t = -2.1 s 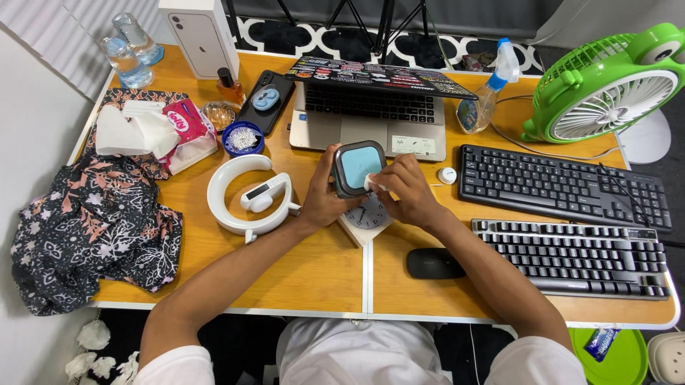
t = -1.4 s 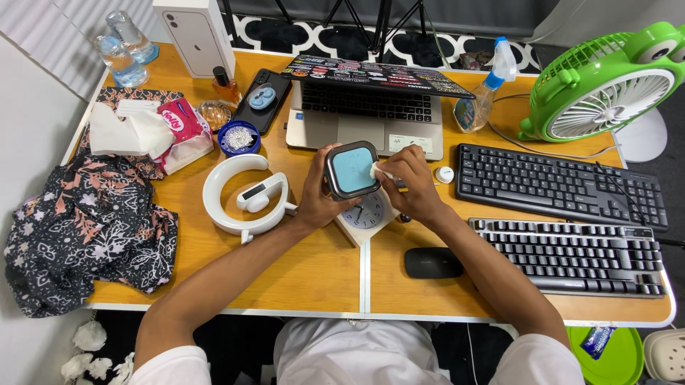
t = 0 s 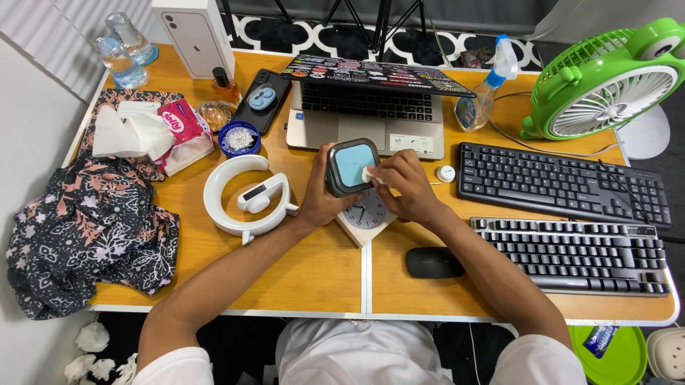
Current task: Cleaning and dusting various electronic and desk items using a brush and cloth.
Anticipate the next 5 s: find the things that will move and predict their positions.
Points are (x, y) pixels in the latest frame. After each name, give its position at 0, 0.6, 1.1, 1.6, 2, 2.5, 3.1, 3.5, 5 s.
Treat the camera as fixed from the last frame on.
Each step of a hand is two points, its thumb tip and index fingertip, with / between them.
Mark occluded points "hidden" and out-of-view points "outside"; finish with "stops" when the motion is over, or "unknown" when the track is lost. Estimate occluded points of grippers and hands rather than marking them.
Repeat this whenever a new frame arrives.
light blue cube speaker: (352, 167) (354, 168) (353, 166) (353, 167) (353, 167) (356, 169) (364, 181) (409, 126) (416, 125)
small crumpled white tissue: (369, 174) (377, 162) (370, 172) (367, 178) (370, 178) (382, 160) (403, 161) (443, 133) (339, 156)
white G-shaped clock lamp: (247, 197) (247, 197) (247, 197) (247, 197) (247, 197) (247, 197) (247, 197) (247, 197) (283, 178)
left hand: (365, 197)/(336, 142) (366, 199)/(336, 144) (365, 198)/(332, 143) (364, 197)/(333, 143) (365, 198)/(334, 144) (366, 200)/(334, 146) (371, 216)/(343, 165) (350, 188)/(338, 157) (263, 146)/(253, 137)
right hand: (379, 184)/(369, 169) (381, 169)/(380, 162) (374, 182)/(368, 166) (369, 187)/(369, 176) (372, 187)/(371, 176) (385, 164)/(379, 152) (381, 187)/(392, 165) (414, 146)/(438, 131) (314, 160)/(329, 162)

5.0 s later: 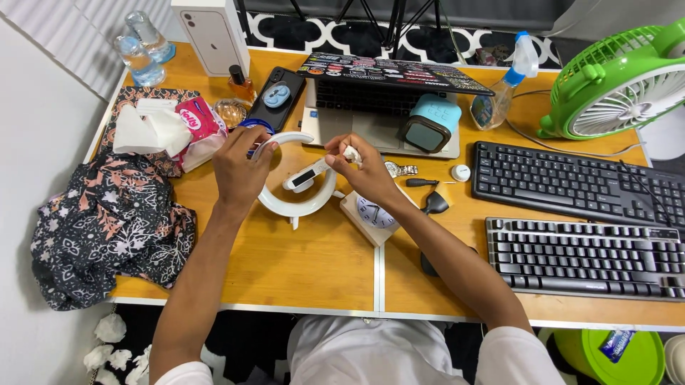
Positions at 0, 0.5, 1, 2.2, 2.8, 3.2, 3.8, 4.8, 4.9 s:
small crumpled white tissue: (352, 155) (364, 159) (377, 155) outside outside outside outside (536, 165) (474, 166)
white G-shaped clock lamp: (296, 176) (303, 175) (307, 174) (298, 200) stops
black full-size keyboard: (578, 186) (578, 186) (578, 186) (578, 186) (582, 182) (586, 175) (569, 171) stops
silver-framed mechanical keyboard: (588, 259) (588, 259) (588, 259) (613, 250) (593, 264) (614, 269) (629, 261) (627, 244) (627, 244)
black wireless mouse: (435, 264) (435, 264) (454, 278) (436, 266) stops
left hand: (276, 145)/(268, 136) (281, 142)/(271, 137) (282, 142)/(270, 139) (284, 166)/(279, 158) (488, 216)/(533, 194) (523, 225)/(544, 202) (525, 296)/(586, 263) (338, 165)/(338, 140) (307, 159)/(303, 137)
right hand: (327, 159)/(342, 160) (339, 163)/(354, 164) (353, 158)/(367, 161) outside outside outside outside (509, 151)/(527, 160) (448, 160)/(466, 162)

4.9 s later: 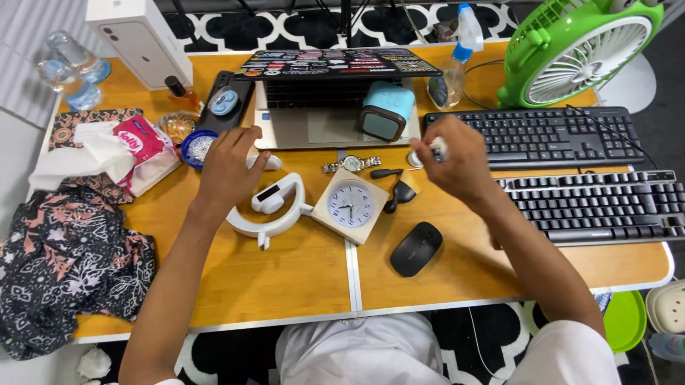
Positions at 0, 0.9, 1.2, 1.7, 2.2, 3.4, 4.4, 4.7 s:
small crumpled white tissue: (438, 149) (356, 180) (355, 177) (354, 158) (353, 137) (402, 171) hidden hidden
white G-shaped clock lamp: (264, 198) (273, 186) (280, 169) (274, 166) (294, 174) (354, 167) (342, 169) (343, 169)
square analog alarm clock: (350, 206) (357, 208) (357, 207) (321, 210) (287, 195) (234, 177) (248, 181) (248, 181)
left hand: (268, 155)/(262, 132) (262, 156)/(261, 137) (254, 140)/(244, 122) (244, 136)/(236, 122) (263, 143)/(258, 129) (296, 165)/(290, 143) (310, 172)/(309, 154) (312, 173)/(307, 151)
right hand: (411, 144)/(430, 144) (338, 180)/(355, 183) (338, 184)/(355, 179) (300, 171)/(300, 155) (367, 110)/(350, 136) (387, 176)/(394, 168) (422, 159)/(423, 153) (417, 205)/(403, 189)

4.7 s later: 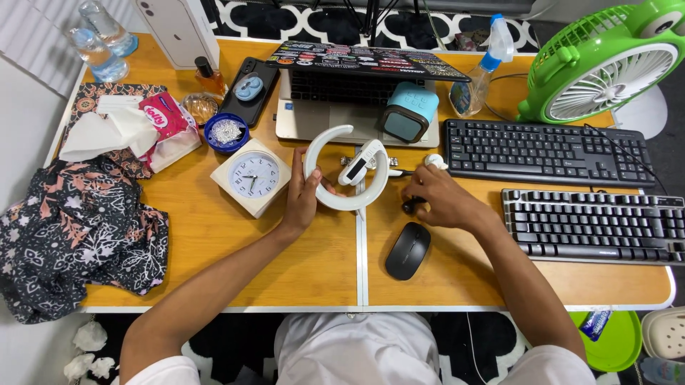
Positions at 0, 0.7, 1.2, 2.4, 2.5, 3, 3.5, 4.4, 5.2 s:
black-handled dusting brush: (412, 201) (387, 162) (382, 162) (378, 191) (398, 169) (366, 204) (403, 170) (372, 201) (382, 206)
left hand: (318, 171)/(313, 150) (328, 181)/(314, 149) (338, 187)/(317, 147) stops
right hand: (420, 206)/(407, 190) (385, 192)/(389, 182) (383, 189)/(383, 172) (377, 204)/(379, 190) (398, 182)/(402, 169) (368, 217)/(367, 200) (398, 180)/(402, 166) (367, 215)/(370, 198) (371, 212)/(374, 196)

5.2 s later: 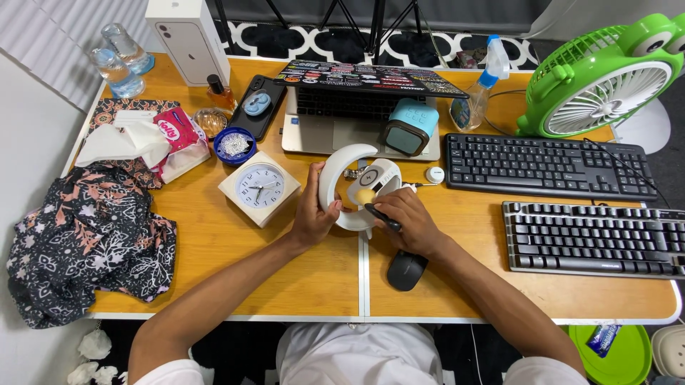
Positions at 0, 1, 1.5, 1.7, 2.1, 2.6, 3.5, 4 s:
black-handled dusting brush: (377, 210) (410, 169) (361, 219) (390, 192) (377, 206) (408, 177) (362, 214) (419, 171)
left hand: (341, 201)/(326, 162) (341, 201)/(326, 162) (340, 199)/(323, 160) (340, 200)/(329, 164) (337, 197)/(320, 160) (340, 202)/(325, 162) (337, 196)/(322, 159) (349, 212)/(332, 171)
right hand: (373, 222)/(376, 206) (409, 178)/(414, 166) (364, 235)/(363, 219) (388, 202)/(393, 189) (375, 217)/(376, 201) (404, 188)/(410, 175) (363, 230)/(363, 214) (421, 174)/(427, 166)

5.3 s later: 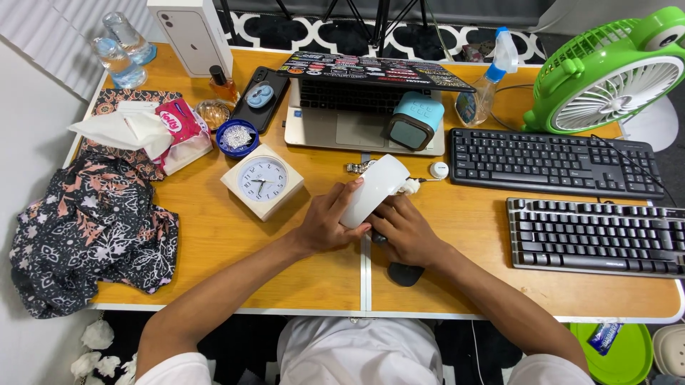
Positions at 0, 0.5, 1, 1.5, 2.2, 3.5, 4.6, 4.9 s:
white G-shaped clock lamp: (371, 190) (355, 182) (354, 182) (353, 182) (350, 179) stops
black-handled dusting brush: (378, 232) (395, 187) (407, 173) (390, 211) (398, 192) (402, 181) (353, 228) (333, 227)
left hand: (372, 229)/(357, 179) (347, 200)/(327, 159) (337, 193)/(319, 152) (335, 188)/(320, 150) (329, 181)/(318, 147) (328, 179)/(318, 146) (314, 176)/(315, 143) (306, 166)/(320, 144)
right hand: (381, 231)/(369, 211) (395, 195)/(397, 179) (405, 183)/(404, 168) (386, 216)/(381, 203) (391, 205)/(389, 190) (397, 187)/(398, 173) (354, 236)/(348, 218) (337, 241)/(324, 227)

